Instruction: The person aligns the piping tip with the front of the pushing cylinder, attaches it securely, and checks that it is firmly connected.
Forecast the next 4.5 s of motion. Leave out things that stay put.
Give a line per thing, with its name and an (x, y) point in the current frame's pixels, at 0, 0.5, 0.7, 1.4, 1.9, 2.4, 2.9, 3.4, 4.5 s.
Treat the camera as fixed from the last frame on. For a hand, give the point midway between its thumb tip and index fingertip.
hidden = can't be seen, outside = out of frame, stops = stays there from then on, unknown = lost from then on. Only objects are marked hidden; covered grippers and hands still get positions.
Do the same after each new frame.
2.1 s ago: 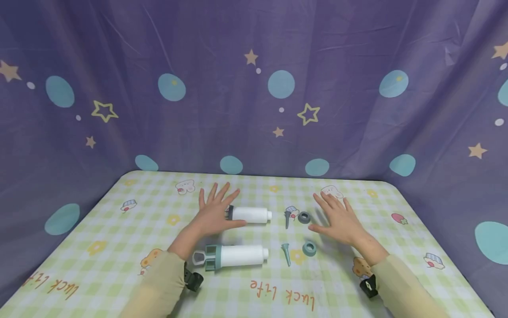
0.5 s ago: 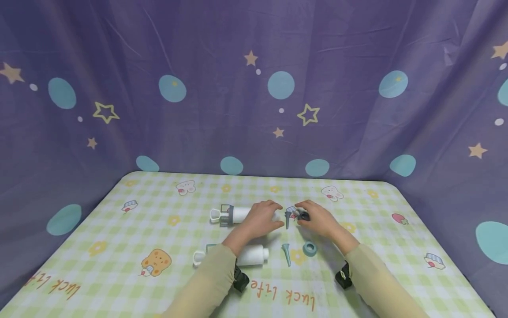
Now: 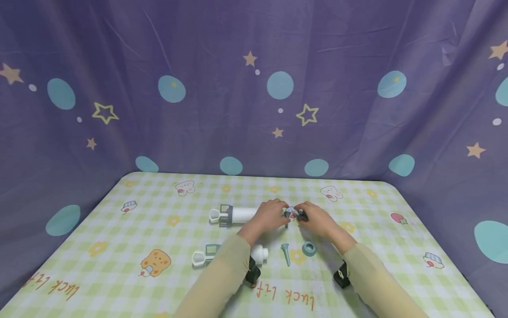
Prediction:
gray piping tip: (287, 218) (287, 219) (286, 219) (286, 220) (284, 208) (277, 201) (273, 200) (275, 202) (281, 205)
gray screw ring: (302, 216) (301, 217) (300, 217) (302, 216) (296, 213) (288, 210) (282, 206) stops
left hand: (284, 213) (283, 217) (284, 216) (282, 212) (276, 201) (267, 197) (263, 198) (266, 201) (273, 207)
right hand: (291, 215) (291, 218) (290, 219) (290, 217) (289, 213) (282, 210) (276, 206) (273, 207) (272, 205)

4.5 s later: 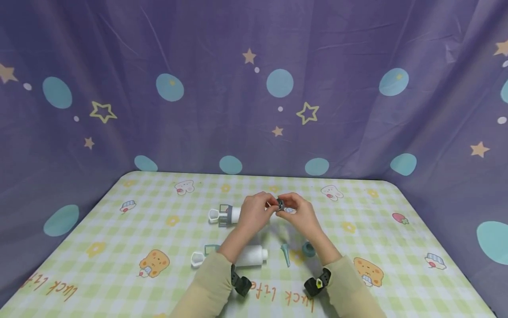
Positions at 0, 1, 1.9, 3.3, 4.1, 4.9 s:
white piping cylinder with gray handle: (240, 216) (241, 216) (241, 213) (245, 208) stops
gray piping tip: (280, 205) (285, 206) (285, 208) (287, 211) stops
left hand: (272, 207) (257, 211) (254, 212) (262, 208) stops

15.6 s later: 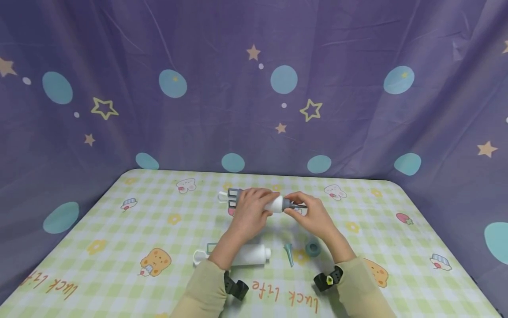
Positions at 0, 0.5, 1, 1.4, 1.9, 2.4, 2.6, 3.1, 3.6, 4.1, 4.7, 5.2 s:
white piping cylinder with gray handle: (252, 201) (253, 202) (253, 206) (253, 210) stops
gray piping tip: (297, 205) (296, 206) (294, 209) (292, 212) (292, 213) stops
gray screw ring: (286, 204) (285, 205) (284, 208) (283, 212) (283, 214) (283, 214) (283, 214) (283, 214) (283, 214) (283, 214) (283, 214) hidden
teal piping tip: (289, 254) (289, 254) (289, 254) (289, 254) (289, 254) (289, 254) (289, 254) (289, 254) (289, 255) (288, 251) (280, 233) (276, 211)
teal screw ring: (313, 248) (313, 248) (313, 248) (313, 248) (313, 248) (313, 248) (313, 248) (313, 248) (311, 247) (307, 245) (294, 230) (288, 214)
left hand: (270, 203) (270, 202) (269, 206) (267, 210) (268, 211) (269, 211) (270, 213) (284, 236) (284, 248) (282, 242) (272, 225) (265, 208)
right hand: (279, 205) (278, 205) (276, 207) (275, 212) (276, 214) (279, 211) (286, 212) (298, 230) (299, 248) (298, 245) (287, 229) (281, 214)

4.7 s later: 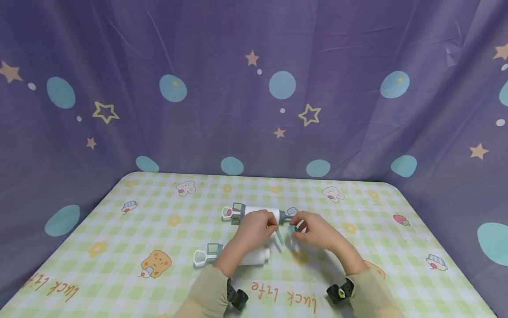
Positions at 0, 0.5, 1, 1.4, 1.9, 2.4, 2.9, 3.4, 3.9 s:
teal piping tip: (279, 235) (275, 213) (275, 208) (277, 210) (280, 213) (283, 215) stops
teal screw ring: (293, 231) (287, 216) (284, 214) (282, 215) (282, 215) (283, 215) (284, 215) (284, 215) (282, 219)
left hand: (271, 227) (264, 210) (266, 206) (267, 208) (271, 212) (274, 217) (275, 218) (276, 218) (271, 217)
right hand: (285, 230) (280, 216) (278, 215) (277, 217) stops

